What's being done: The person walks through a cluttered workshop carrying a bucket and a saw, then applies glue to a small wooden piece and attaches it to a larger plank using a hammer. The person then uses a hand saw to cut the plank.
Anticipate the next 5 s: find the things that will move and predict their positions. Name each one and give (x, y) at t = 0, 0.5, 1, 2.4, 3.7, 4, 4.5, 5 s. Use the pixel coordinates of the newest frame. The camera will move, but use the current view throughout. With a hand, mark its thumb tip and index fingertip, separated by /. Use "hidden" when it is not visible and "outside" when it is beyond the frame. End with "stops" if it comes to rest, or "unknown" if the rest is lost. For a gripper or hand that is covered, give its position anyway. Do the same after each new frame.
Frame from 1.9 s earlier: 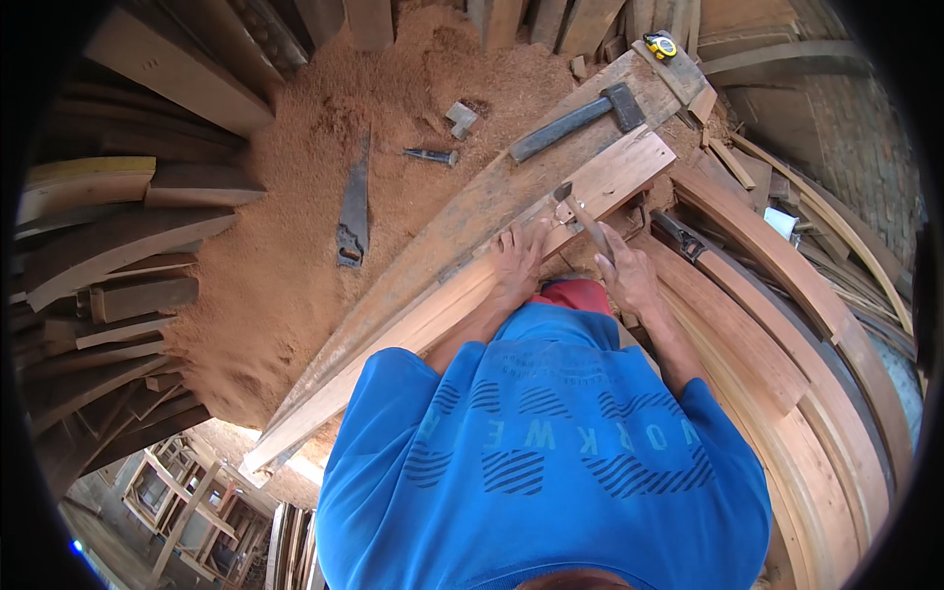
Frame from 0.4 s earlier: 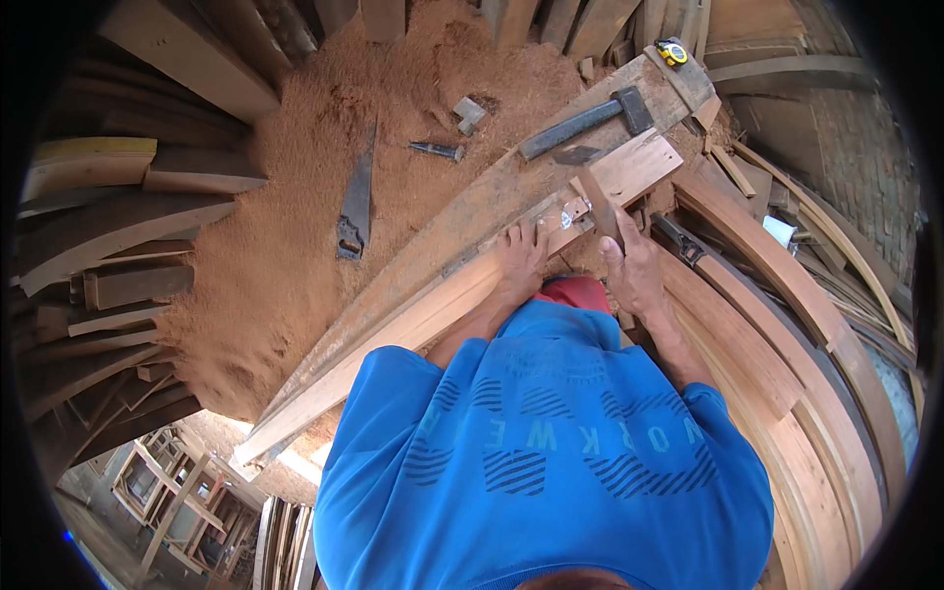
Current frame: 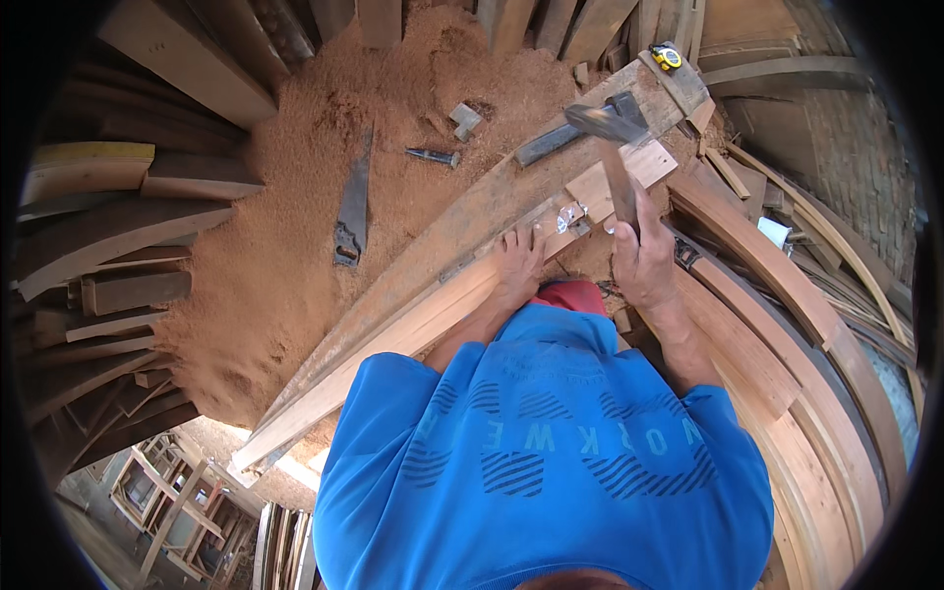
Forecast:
small wooden-handled hammer: (617, 174) (622, 168) (620, 166) (603, 234) (668, 180) (595, 228) (610, 197) (601, 202)
left hand: (534, 259)/(536, 227) (531, 257)/(536, 224) (531, 259)/(536, 223) (532, 280)/(538, 241) (532, 269)/(538, 234) stops
right hand: (613, 226)/(623, 186) (621, 223)/(626, 193) (621, 220)/(629, 213) (618, 262)/(630, 255) (624, 240)/(633, 230) (614, 264)/(627, 258) (617, 242)/(628, 241) (614, 242)/(625, 243)

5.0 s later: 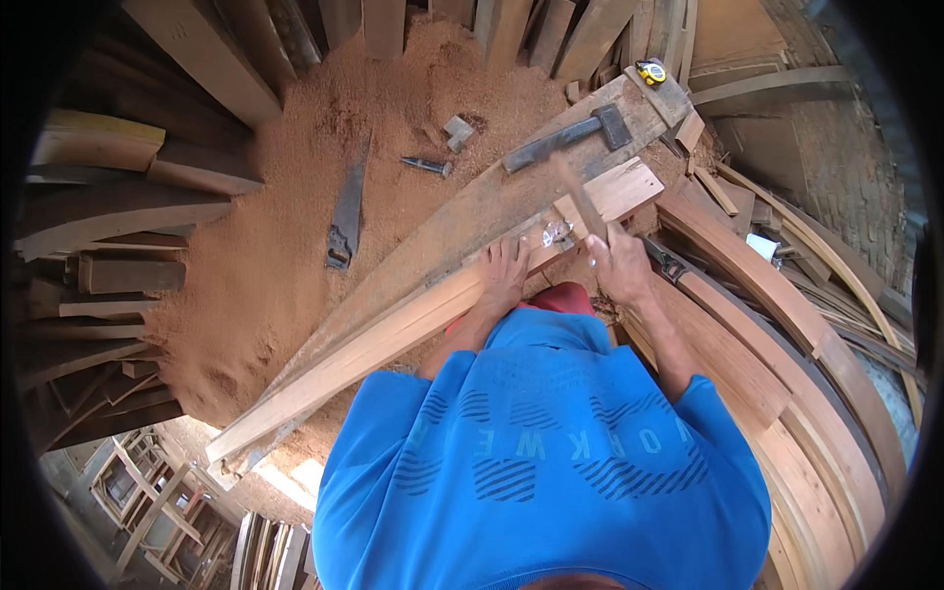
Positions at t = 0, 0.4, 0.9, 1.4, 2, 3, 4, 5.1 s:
small wooden-handled hammer: (581, 202) (584, 246) (576, 254) (578, 230) (594, 211) (593, 231) (586, 242) (613, 218)
long notched wooden plank: (438, 307) (438, 304) (437, 306) (437, 304) (438, 300) (439, 298) (441, 295) (464, 257)
left hand: (518, 275)/(523, 246) (519, 276)/(525, 247) (517, 274)/(521, 243) (522, 257)/(525, 226) (518, 269)/(520, 236) (519, 265)/(521, 236) (518, 266)/(521, 235) (492, 255)/(499, 203)
right hand: (593, 239)/(605, 242) (601, 279)/(613, 280) (592, 280)/(609, 278) (596, 265)/(608, 262) (603, 261)/(614, 261) (591, 269)/(606, 266) (600, 283)/(614, 281) (596, 258)/(600, 262)

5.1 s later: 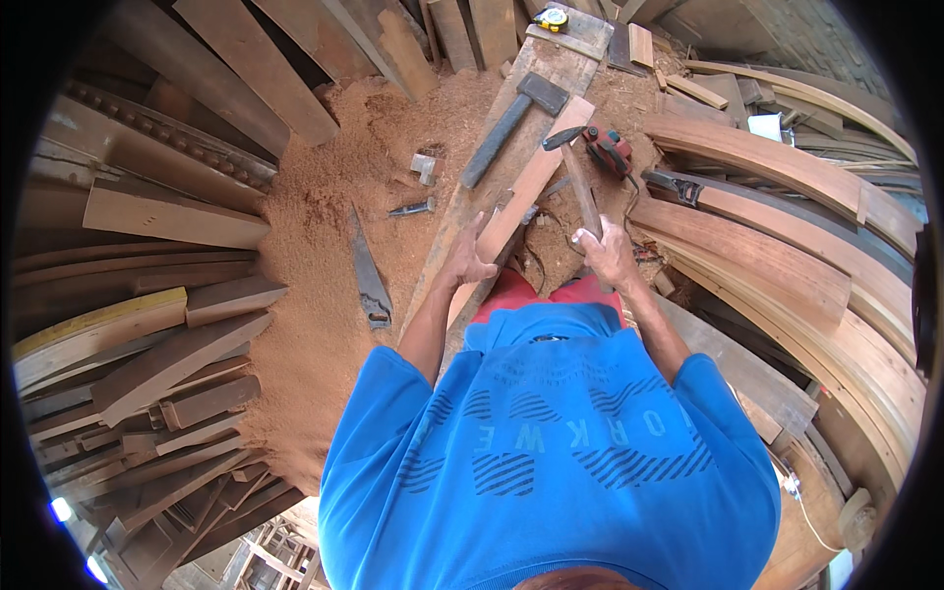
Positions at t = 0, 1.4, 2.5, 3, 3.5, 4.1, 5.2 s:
small wooden-handled hammer: (580, 184) (568, 126) (571, 131) (568, 131) (568, 129) (564, 129) (588, 148)
long notched wooden plank: (472, 280) (478, 294) (480, 293) (468, 300) (470, 299) (464, 302) (460, 319)
left hand: (495, 267)/(481, 217) (516, 221)/(525, 205) (523, 215)/(520, 212) (425, 232)/(422, 241) (455, 259)/(442, 250) (491, 238)/(457, 212) (516, 291)/(486, 241)
right hand: (580, 231)/(589, 232) (567, 168)/(592, 161) (565, 168)/(592, 163) (563, 168)/(589, 161) (565, 165)/(591, 161) (560, 164)/(587, 157) (579, 182)/(597, 174)

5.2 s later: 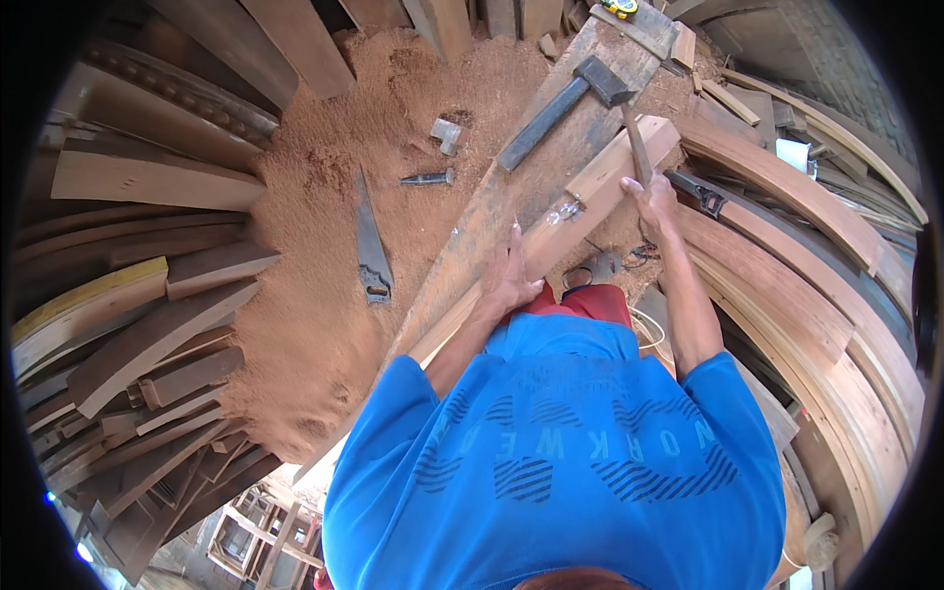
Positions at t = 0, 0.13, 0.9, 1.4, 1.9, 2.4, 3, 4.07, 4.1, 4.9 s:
small wooden-handled hammer: (637, 147) (650, 156) (658, 173) (658, 171) (646, 160) (585, 248) (568, 262) (608, 235) stops
long notched wooden plank: (476, 308) (474, 316) (476, 316) (476, 321) (470, 314) (462, 311) (461, 308) (490, 296) stops
left hand: (539, 285)/(513, 226) (545, 293)/(520, 234) (548, 295)/(530, 240) (543, 297)/(527, 236) (531, 288)/(516, 226) (531, 284)/(513, 226) (533, 282)/(508, 224) (544, 237)/(516, 200) (546, 236)/(517, 195) (550, 214)/(520, 179)
right hand: (623, 182)/(640, 176) (631, 190)/(640, 188) (637, 195)/(642, 200) (635, 194)/(643, 194) (621, 181)/(624, 182) (590, 279)/(603, 278) (584, 285)/(599, 287) (618, 269)/(611, 284) stops

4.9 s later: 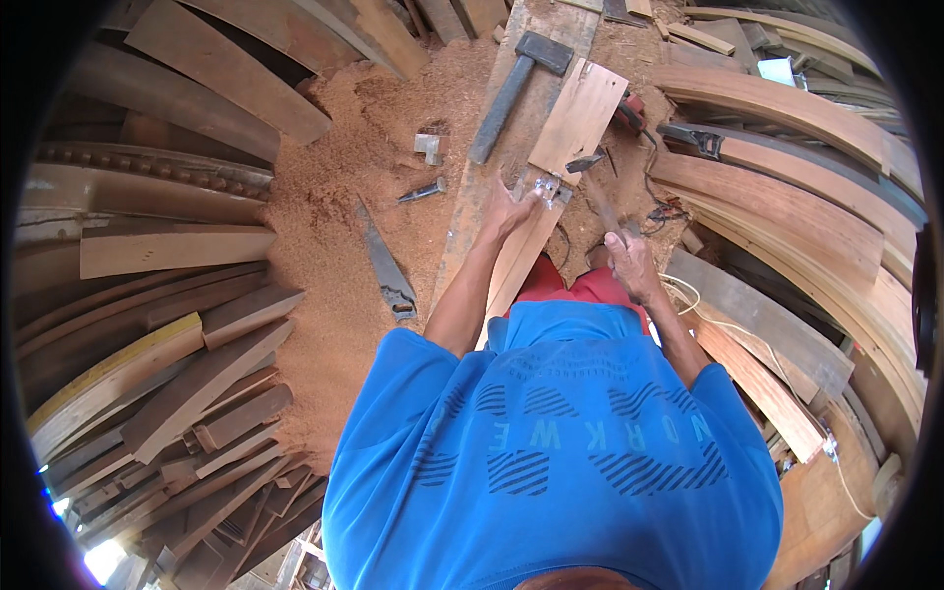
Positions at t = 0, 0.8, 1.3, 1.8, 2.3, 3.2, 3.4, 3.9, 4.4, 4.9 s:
small wooden-handled hammer: (600, 202) (645, 174) (651, 160) (552, 57) (413, 172) stops
heavy dark-handled mallet: (513, 91) (513, 91) (513, 91) (513, 91) (513, 91) (490, 72) (500, 23) (568, 9) (576, 9) (552, 58)
long notched wooden plank: (497, 289) (477, 309) (480, 316) (485, 312) (488, 321) (473, 318) (473, 317) (467, 301) (448, 261) (449, 244)
left hand: (538, 196)/(502, 170) (533, 283)/(489, 237) (536, 284)/(497, 235) (544, 280)/(509, 232) (548, 276)/(512, 230) (525, 286)/(496, 229) (524, 285)/(497, 228) (510, 272)/(481, 227) (482, 256)/(445, 242) (470, 245)/(435, 232)
right hand: (610, 233)/(612, 252) (638, 188)/(643, 182) (650, 167)/(665, 158) (558, 102)/(561, 64) (476, 179)/(467, 150) (491, 52)/(505, 59) (515, 4)/(523, 21) outside (624, 5)/(612, 7) (596, 89)/(599, 78)

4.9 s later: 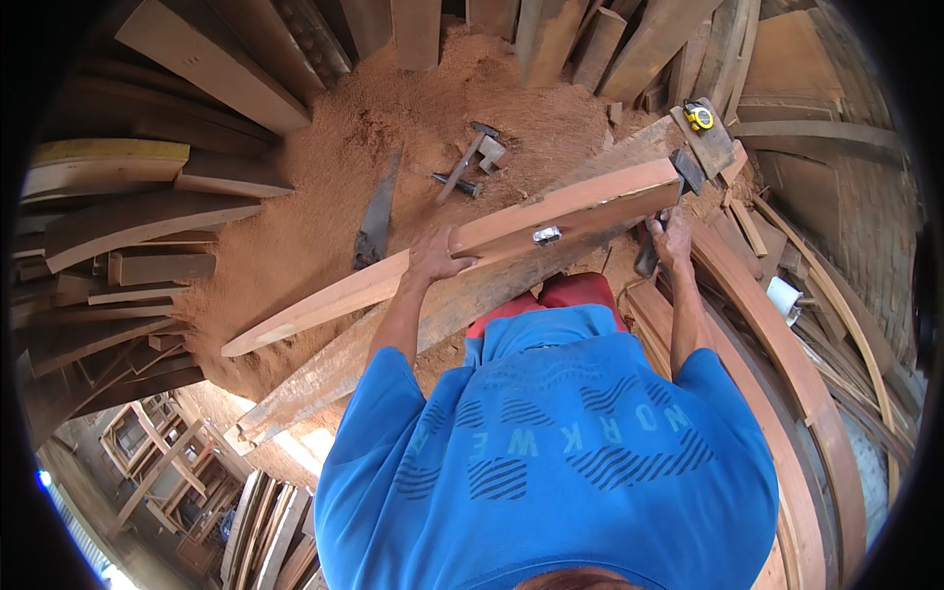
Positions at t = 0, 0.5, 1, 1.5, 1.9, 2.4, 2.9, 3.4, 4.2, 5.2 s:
heavy dark-handled mallet: (667, 209) (611, 263) (611, 263) (611, 263) (611, 263) (611, 263) hidden hidden hidden hidden
long notched wooden plank: (457, 248) (417, 264) (433, 269) (366, 311) (366, 323) (335, 347) (334, 385) (340, 375) (327, 383) (326, 391)
left hand: (474, 263)/(452, 229) (485, 259)/(464, 221) (372, 319)/(381, 320) (330, 335)/(334, 302) (359, 347)/(365, 315) (339, 372)/(339, 340) (319, 410)/(314, 384) (308, 404)/(317, 389) (389, 362)/(381, 358) (326, 388)/(334, 403)
right hand: (657, 224)/(665, 217) (685, 167)/(684, 157) (714, 163)/(686, 164) (790, 188)/(760, 171) (749, 218)/(748, 215) (658, 206)/(667, 196) (606, 275)/(598, 222) (514, 287)/(500, 256) (379, 297)/(384, 274) (378, 262)/(383, 240)

